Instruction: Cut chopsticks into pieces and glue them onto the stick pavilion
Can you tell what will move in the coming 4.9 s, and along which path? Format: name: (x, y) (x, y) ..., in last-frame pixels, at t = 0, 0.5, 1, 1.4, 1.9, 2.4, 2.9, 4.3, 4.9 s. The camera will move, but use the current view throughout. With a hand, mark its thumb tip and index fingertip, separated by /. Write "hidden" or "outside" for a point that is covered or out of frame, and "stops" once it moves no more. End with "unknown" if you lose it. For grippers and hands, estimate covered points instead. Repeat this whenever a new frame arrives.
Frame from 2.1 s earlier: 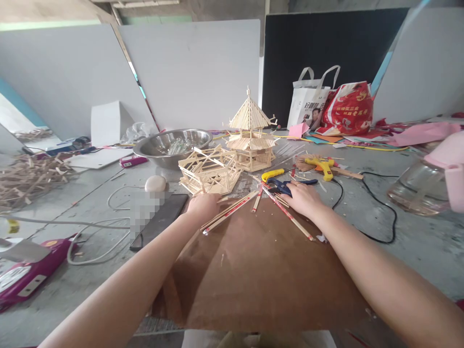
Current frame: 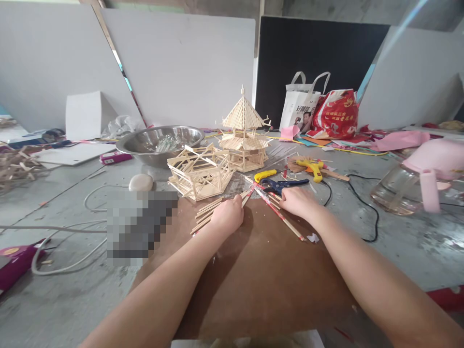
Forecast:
clear and red chopstick wrapper: (271, 198) (271, 198) (268, 199) (247, 198) (243, 228) (259, 202) (258, 202) (272, 306) (272, 306)
wooden chopstick: hidden hidden hidden hidden hidden (272, 190) (273, 189) (279, 200) (268, 207)
left hand: (241, 207)/(239, 206) (245, 208)/(243, 211) (245, 207)/(244, 211) (244, 185)/(248, 194) (265, 202)/(264, 216) (263, 201)/(259, 218) (264, 201)/(261, 218) (264, 200)/(259, 215) (268, 211)/(263, 218)
right hand: (283, 201)/(284, 202) (281, 206)/(285, 209) (276, 207)/(279, 212) (260, 221)/(262, 224) (270, 186)/(265, 193) (270, 187)/(268, 192) (265, 193)/(260, 198) (299, 171)/(297, 176) (287, 174)/(287, 179)

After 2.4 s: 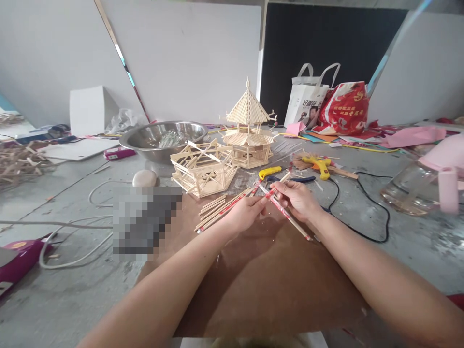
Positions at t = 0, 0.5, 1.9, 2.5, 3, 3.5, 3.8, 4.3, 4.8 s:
clear and red chopstick wrapper: (264, 200) (263, 200) (278, 306) (278, 306) (278, 306) (278, 306) (307, 298) (360, 300) (360, 300)
wooden chopstick: (276, 188) (277, 186) (281, 183) (275, 195) (274, 191) (251, 177) (249, 179) (254, 183) (270, 191)
wooden chopstick: (278, 188) (279, 186) (283, 198) (273, 205) (266, 208) (274, 210) (304, 278) (286, 232) (267, 212)
left hand: (268, 199)/(264, 216) (269, 198)/(266, 216) (269, 198)/(264, 213) (273, 209)/(268, 216) (273, 217)/(267, 229) (261, 196)/(263, 208) (260, 194)/(260, 206) (263, 198)/(264, 212) (275, 219)/(266, 231)
right hand: (275, 184)/(274, 189) (270, 191)/(265, 196) (306, 168)/(303, 173) (293, 171)/(293, 176) (284, 180)/(277, 186) (291, 174)/(288, 185) (286, 220)/(289, 226) (282, 189)/(285, 199) (275, 186)/(275, 192)

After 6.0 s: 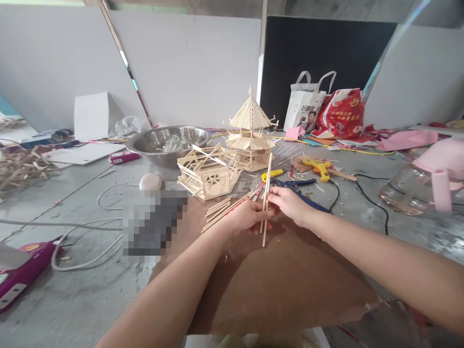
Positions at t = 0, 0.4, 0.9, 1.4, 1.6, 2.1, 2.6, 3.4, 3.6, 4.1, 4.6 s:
wooden chopstick: (266, 190) (249, 172) (236, 192) (237, 191) (240, 184) (273, 178) (271, 176) (277, 188) (271, 184) (242, 171) (257, 173)
wooden chopstick: (266, 208) (272, 189) (276, 199) (277, 200) (269, 193) (266, 192) (266, 192) (266, 192) (266, 192) hidden hidden
left hand: (277, 212)/(274, 221) (254, 192)/(251, 204) (225, 197)/(222, 199) (223, 201)/(220, 201) (228, 195)/(225, 197) (265, 197)/(262, 203) (273, 206)/(274, 212) (264, 212)/(265, 213) (262, 213)/(260, 219) (266, 199)/(268, 189) (269, 199)/(269, 201)
right hand: (266, 193)/(266, 199) (270, 180)/(272, 186) (264, 196)/(261, 196) (264, 201)/(261, 203) (262, 205)/(258, 204) (265, 190)/(259, 189) (263, 197)/(264, 196) (261, 205)/(258, 203) (260, 204)/(259, 202) (274, 185)/(274, 185) (268, 185)/(269, 194)

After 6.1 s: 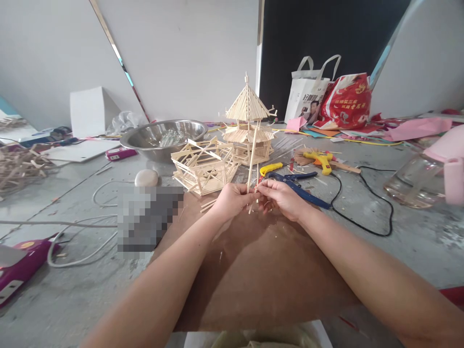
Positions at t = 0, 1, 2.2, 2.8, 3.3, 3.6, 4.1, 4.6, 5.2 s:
wooden chopstick: (252, 162) (245, 170) (236, 174) (231, 174) (232, 166) (242, 179) (250, 175) (256, 179) (259, 185)
short wooden stick piece: (254, 200) (252, 203) (252, 204) (254, 204) (255, 207) (258, 197) (256, 201) (256, 205) (258, 210)
left hand: (261, 196)/(258, 201) (260, 198)/(256, 204) (260, 197)/(255, 204) (261, 196)/(257, 204) (263, 196)/(259, 207) (265, 205)/(261, 215) (267, 214)/(262, 218) (264, 219)/(260, 219) (264, 218)/(261, 222)
right hand: (258, 189)/(258, 193) (261, 194)/(257, 199) (259, 193)/(258, 197) (263, 192)/(263, 195) (257, 192)/(253, 190) (256, 192)/(258, 194) (252, 199)/(253, 198) (253, 204)/(253, 204) (256, 208)/(258, 208)

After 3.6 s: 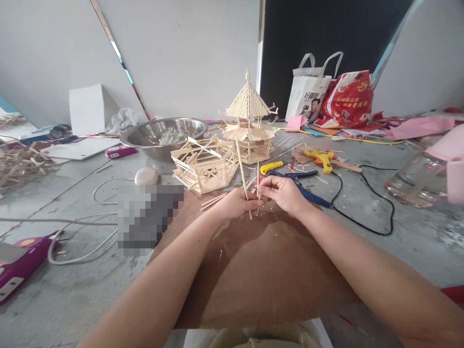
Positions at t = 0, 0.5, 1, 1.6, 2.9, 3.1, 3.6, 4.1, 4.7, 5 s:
wooden chopstick: (243, 178) (250, 174) (257, 177) (259, 183) (264, 185) (262, 185) (265, 182) (268, 179) (271, 179) (264, 177)
short wooden stick piece: (258, 195) (257, 200) (257, 204) (259, 209) (263, 206) (262, 206) (264, 208) (264, 207) (265, 207) (260, 204)
left hand: (266, 203)/(262, 214) (267, 213)/(262, 217) (264, 218)/(261, 218) (265, 217)/(262, 221) (272, 214)/(270, 219) (271, 213)/(270, 217) (268, 211)/(270, 215) (269, 209)/(271, 214) (269, 209)/(268, 219) (264, 205)/(266, 212)
right hand: (257, 191)/(259, 192) (253, 197)/(254, 197) (253, 202)/(253, 203) (256, 206)/(258, 206) (264, 208)/(263, 207) (263, 208)/(263, 207) (263, 206)/(263, 205) (264, 203)/(265, 203) (289, 183)/(290, 183) (300, 194)/(302, 191)

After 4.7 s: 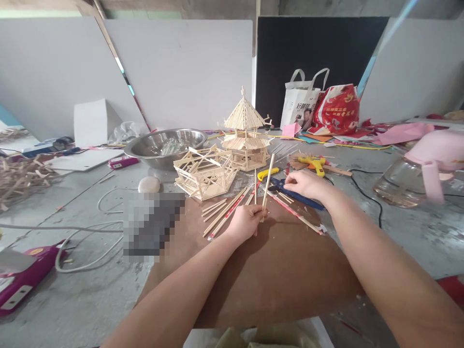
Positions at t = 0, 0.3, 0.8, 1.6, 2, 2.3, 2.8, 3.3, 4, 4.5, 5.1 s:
blue cutter: (287, 189) (288, 187) (285, 154) (265, 179) (281, 177) (271, 192) (266, 201) stops
wooden chopstick: (268, 185) (261, 183) (238, 173) (252, 186) (246, 178) (250, 180) (258, 189) stops
short wooden stick piece: (263, 211) (258, 209) (249, 203) (258, 216) (248, 211) (246, 216) (248, 222) stops
left hand: (267, 213)/(266, 222) (262, 209)/(264, 216) (253, 199)/(256, 205) (261, 210)/(266, 214) (253, 207)/(255, 212) (252, 212)/(253, 221) (254, 220)/(253, 232) stops
right hand: (284, 188)/(286, 188) (296, 198)/(298, 195) (288, 175)/(290, 180) (272, 203)/(258, 196) (277, 192)/(275, 187) (280, 206)/(266, 188) (278, 212)/(263, 197) (279, 212)/(264, 198) (280, 212)/(265, 200) stops

